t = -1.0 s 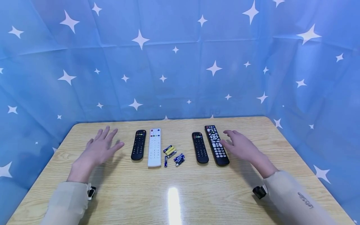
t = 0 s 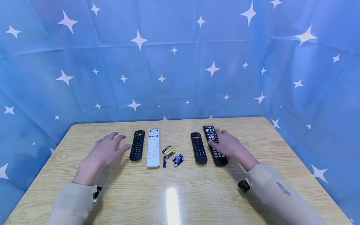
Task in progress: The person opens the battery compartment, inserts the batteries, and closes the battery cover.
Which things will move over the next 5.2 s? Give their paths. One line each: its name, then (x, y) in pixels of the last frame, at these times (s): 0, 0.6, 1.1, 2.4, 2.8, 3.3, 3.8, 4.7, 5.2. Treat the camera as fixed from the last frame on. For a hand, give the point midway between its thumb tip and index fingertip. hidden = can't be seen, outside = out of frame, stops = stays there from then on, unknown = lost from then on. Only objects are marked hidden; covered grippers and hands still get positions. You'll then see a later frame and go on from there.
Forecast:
long black remote control: (215, 146) (215, 146) (215, 145) (216, 135) (214, 133) (210, 134) (206, 133) (199, 135) (193, 136)
black battery cover: hidden hidden hidden hidden (218, 148) (212, 148) (205, 148) (195, 151) (190, 153)
left hand: (132, 141) (139, 141) (141, 142) (147, 143) (149, 143) (157, 145) (164, 148) (181, 149) (186, 147)
right hand: (218, 135) (216, 136) (217, 135) (216, 125) (215, 123) (213, 124) (211, 122) (205, 123) (199, 124)

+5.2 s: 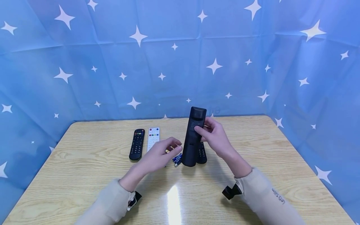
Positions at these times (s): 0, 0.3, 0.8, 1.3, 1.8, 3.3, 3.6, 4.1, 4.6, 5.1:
black battery cover: (190, 154) (188, 155) (185, 154) (184, 155) (184, 154) (186, 156) (186, 156) (186, 156) (182, 165) (176, 173)
left hand: (186, 147) (188, 145) (189, 143) (191, 144) (186, 141) (191, 151) (191, 151) (192, 152) (189, 160) (184, 167)

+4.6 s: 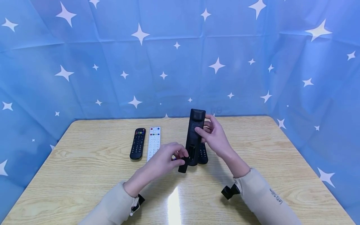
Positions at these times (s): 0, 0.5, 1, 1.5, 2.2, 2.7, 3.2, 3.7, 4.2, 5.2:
black battery cover: (183, 165) (177, 173) (171, 180) (168, 182) stops
left hand: (190, 160) (185, 168) (178, 174) (177, 177) (175, 165) (170, 162) (168, 162) (168, 161) (170, 162) (175, 161)

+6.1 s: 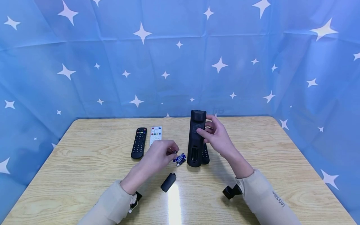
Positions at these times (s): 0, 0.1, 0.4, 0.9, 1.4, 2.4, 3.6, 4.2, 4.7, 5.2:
blue and silver battery: (174, 153) (176, 152) (178, 151) (179, 150) (182, 150) hidden hidden (188, 156) (190, 155) (191, 154)
left hand: (182, 154) (183, 154) (186, 153) (186, 151) (188, 150) (195, 154) (196, 155) (196, 156) (197, 156) (193, 148)

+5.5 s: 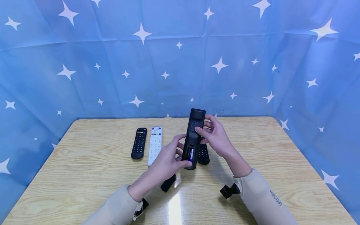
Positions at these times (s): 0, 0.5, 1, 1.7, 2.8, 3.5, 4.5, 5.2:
blue and silver battery: hidden hidden hidden (179, 157) (179, 157) (177, 158) (176, 151) (181, 151)
left hand: (194, 148) (193, 147) (190, 144) (184, 154) (184, 158) (179, 160) (179, 151) (183, 150)

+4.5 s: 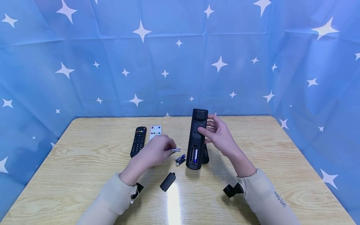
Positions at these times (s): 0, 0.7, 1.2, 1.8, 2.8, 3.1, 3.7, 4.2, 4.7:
blue and silver battery: (175, 150) (180, 150) (184, 151) (188, 155) stops
left hand: (179, 150) (182, 149) (189, 148) (194, 150) (195, 152) (195, 149) (190, 141) (191, 143) (192, 144)

